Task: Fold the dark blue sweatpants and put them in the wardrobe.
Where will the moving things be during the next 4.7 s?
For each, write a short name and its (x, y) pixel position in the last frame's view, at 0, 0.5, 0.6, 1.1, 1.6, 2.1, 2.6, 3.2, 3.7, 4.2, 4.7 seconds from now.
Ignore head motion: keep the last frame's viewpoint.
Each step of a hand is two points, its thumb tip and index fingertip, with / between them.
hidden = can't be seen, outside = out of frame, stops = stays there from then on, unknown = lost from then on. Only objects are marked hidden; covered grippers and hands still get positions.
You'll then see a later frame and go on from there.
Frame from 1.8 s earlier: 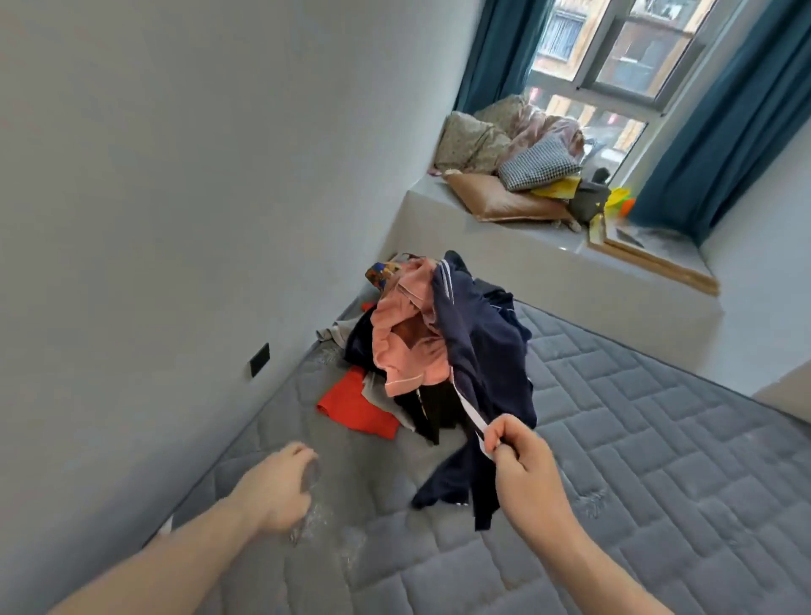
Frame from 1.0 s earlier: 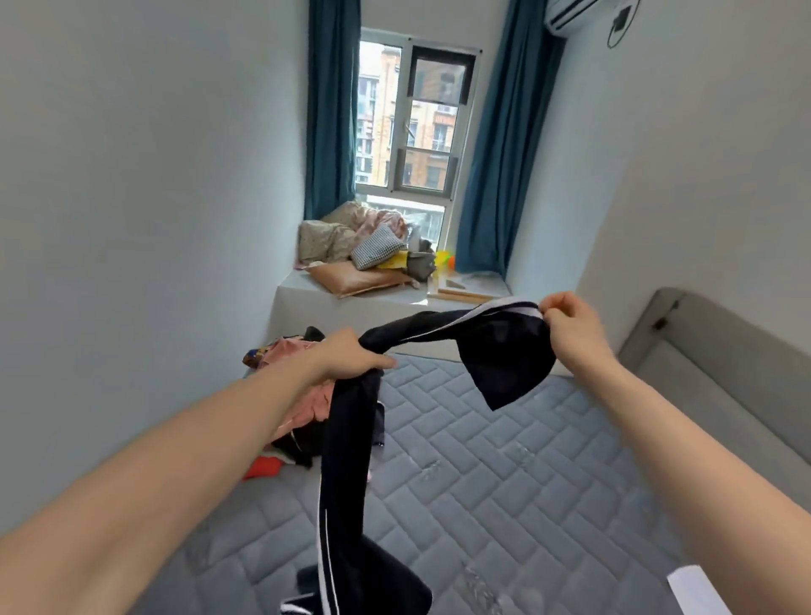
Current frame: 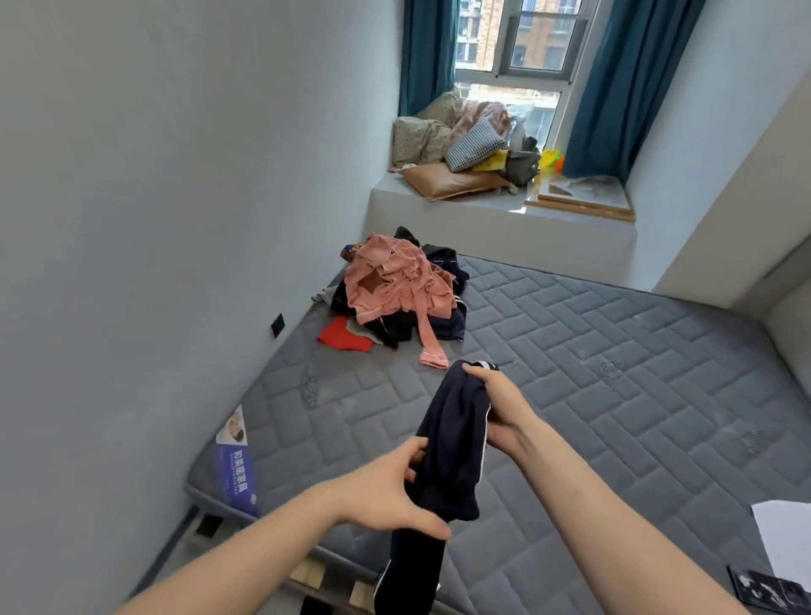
dark blue sweatpants with white stripes: (446, 463) (469, 477) (472, 469) (469, 473) (427, 472) (405, 478) (407, 368) (446, 165) (443, 373) (393, 507) (397, 528)
left hand: (445, 530)/(446, 453) (434, 508)/(431, 470) (472, 515)/(448, 440) (423, 401)/(439, 402) (453, 404)/(473, 382) (359, 406)/(346, 403) (358, 230)/(362, 230) outside (356, 345)/(354, 340) (347, 550)/(337, 544) (357, 589)/(350, 582)
right hand: (458, 369)/(453, 377) (503, 401)/(514, 396) (499, 390)/(504, 385) (537, 427)/(532, 423) (482, 428)/(474, 422) (490, 390)/(476, 390) (495, 265)/(482, 263) outside (508, 381)/(502, 369) (445, 590)/(449, 585) outside

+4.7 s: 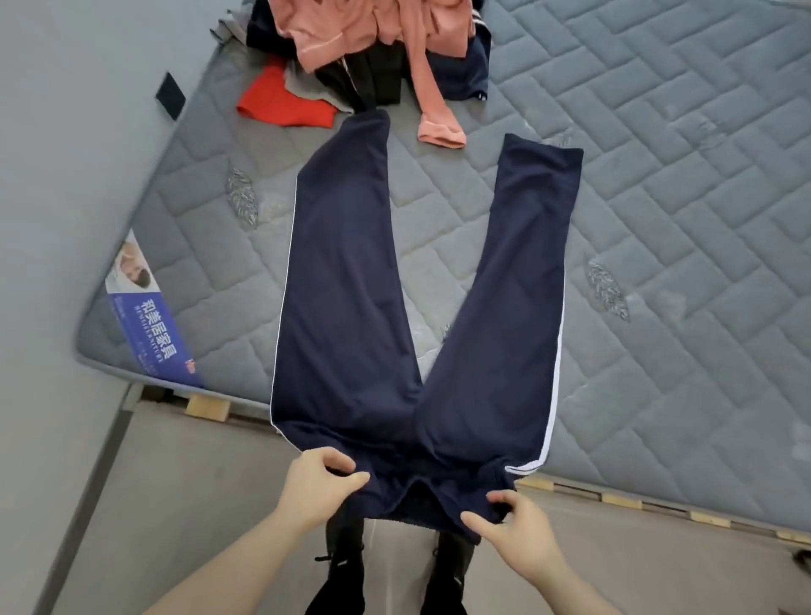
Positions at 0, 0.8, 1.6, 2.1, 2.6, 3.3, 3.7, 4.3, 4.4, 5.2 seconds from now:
dark blue sweatpants with white stripes: (421, 399) (427, 395) (455, 303) (439, 293) (420, 232) (439, 264) (444, 285) (452, 284) (458, 282) (517, 271)
left hand: (368, 481)/(355, 472) (362, 461)/(358, 442) (335, 377)/(329, 375) (352, 173)/(310, 157) (370, 45)/(370, 43) (349, 261)/(317, 256) (374, 393)/(356, 403) (391, 401)/(375, 401) (417, 393)/(404, 374) (527, 391)/(533, 385)
right hand: (461, 524)/(484, 507) (514, 386)/(547, 391) (561, 327)/(562, 328) (525, 209)/(579, 217) (568, 106)/(560, 120) (516, 276)/(548, 291) (469, 415)/(480, 427) (493, 433)/(524, 411) (498, 430)/(511, 420) (571, 377)/(573, 367)

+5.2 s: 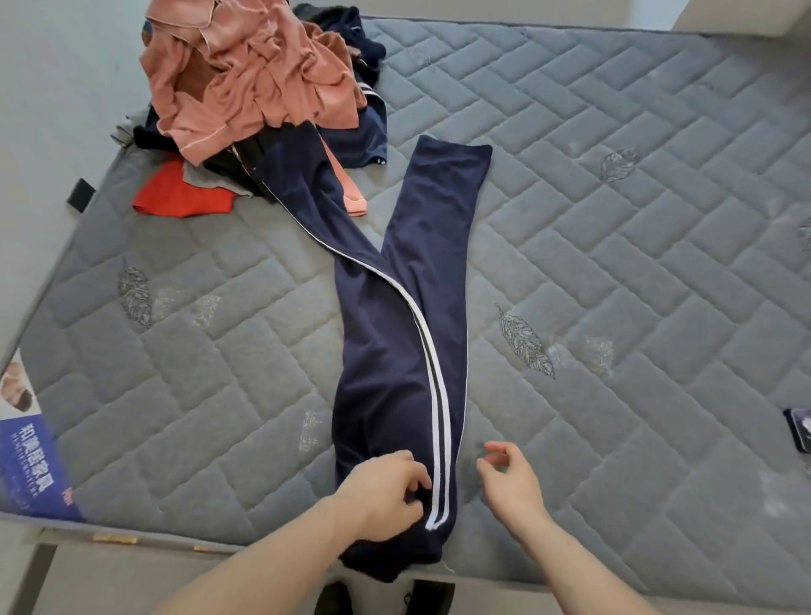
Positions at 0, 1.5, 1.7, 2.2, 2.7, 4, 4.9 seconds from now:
dark blue sweatpants with white stripes: (399, 349) (405, 283) (396, 261) (400, 256) (418, 265) (408, 324) (407, 341)
left hand: (416, 492)/(428, 479) (357, 252)/(286, 251) stops
right hand: (477, 461)/(480, 448) (448, 272)/(455, 268) (411, 236)/(422, 207) (382, 188)/(380, 192) (456, 179)/(466, 189) (458, 358)/(460, 366) (426, 535)/(422, 528)

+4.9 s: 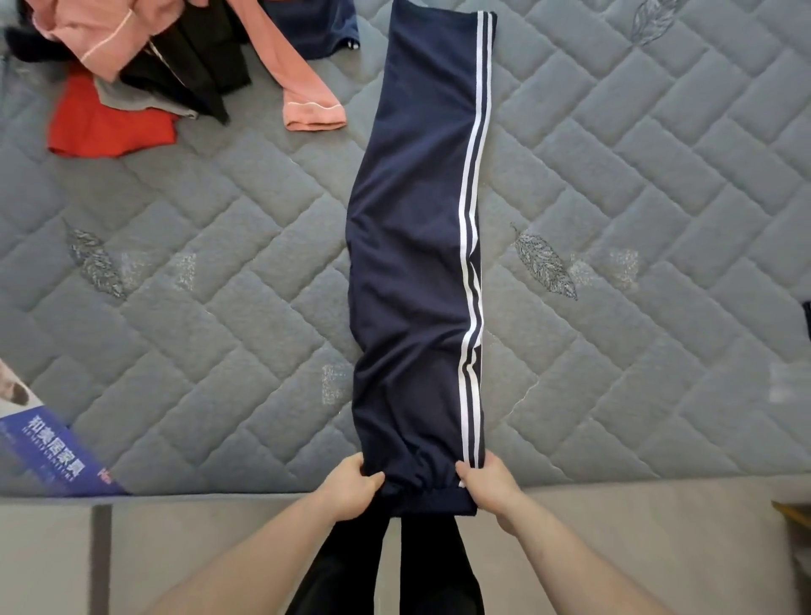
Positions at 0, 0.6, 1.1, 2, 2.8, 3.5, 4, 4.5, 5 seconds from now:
dark blue sweatpants with white stripes: (418, 279) (422, 220) (419, 191) (418, 271) (426, 310) (426, 253) (437, 272) (459, 287) (475, 330)
left hand: (380, 477)/(385, 473) (374, 280)/(385, 283) (361, 219)/(336, 202) (366, 340)/(367, 335) (358, 288)/(375, 306) (395, 220)/(366, 239) (442, 308)/(424, 314) (428, 243)/(378, 220) (417, 314)/(419, 310)
right hand: (463, 469)/(458, 462) (483, 284)/(474, 290) (480, 212)/(506, 208) (448, 345)/(456, 351) (507, 330)/(491, 328) (473, 247)/(507, 248) (484, 273)/(484, 269) (492, 297)/(521, 317) (525, 330)/(544, 323)

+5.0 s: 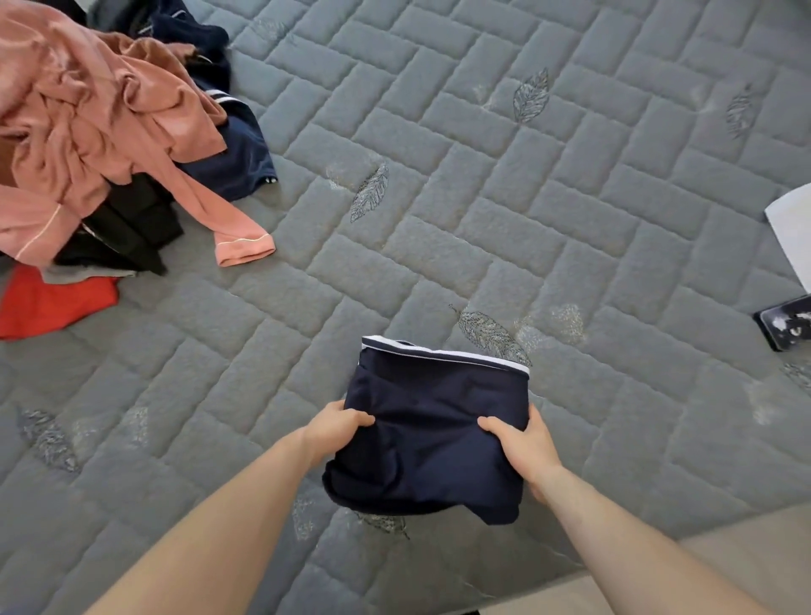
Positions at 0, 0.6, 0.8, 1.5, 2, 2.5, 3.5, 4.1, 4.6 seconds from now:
dark blue sweatpants with white stripes: (431, 429) (430, 448) (417, 448) (377, 445) (395, 472) (395, 480) hidden hidden hidden
left hand: (371, 425)/(373, 418) (364, 450)/(360, 438) (360, 454)/(354, 440) (372, 391)/(360, 400) (370, 468)/(336, 465) (383, 438)/(357, 418) unknown
right hand: (478, 421)/(498, 405) (468, 422)/(492, 413) (441, 424)/(467, 405) (404, 444)/(454, 437) (413, 494)/(452, 475) (419, 509)/(450, 489) unknown

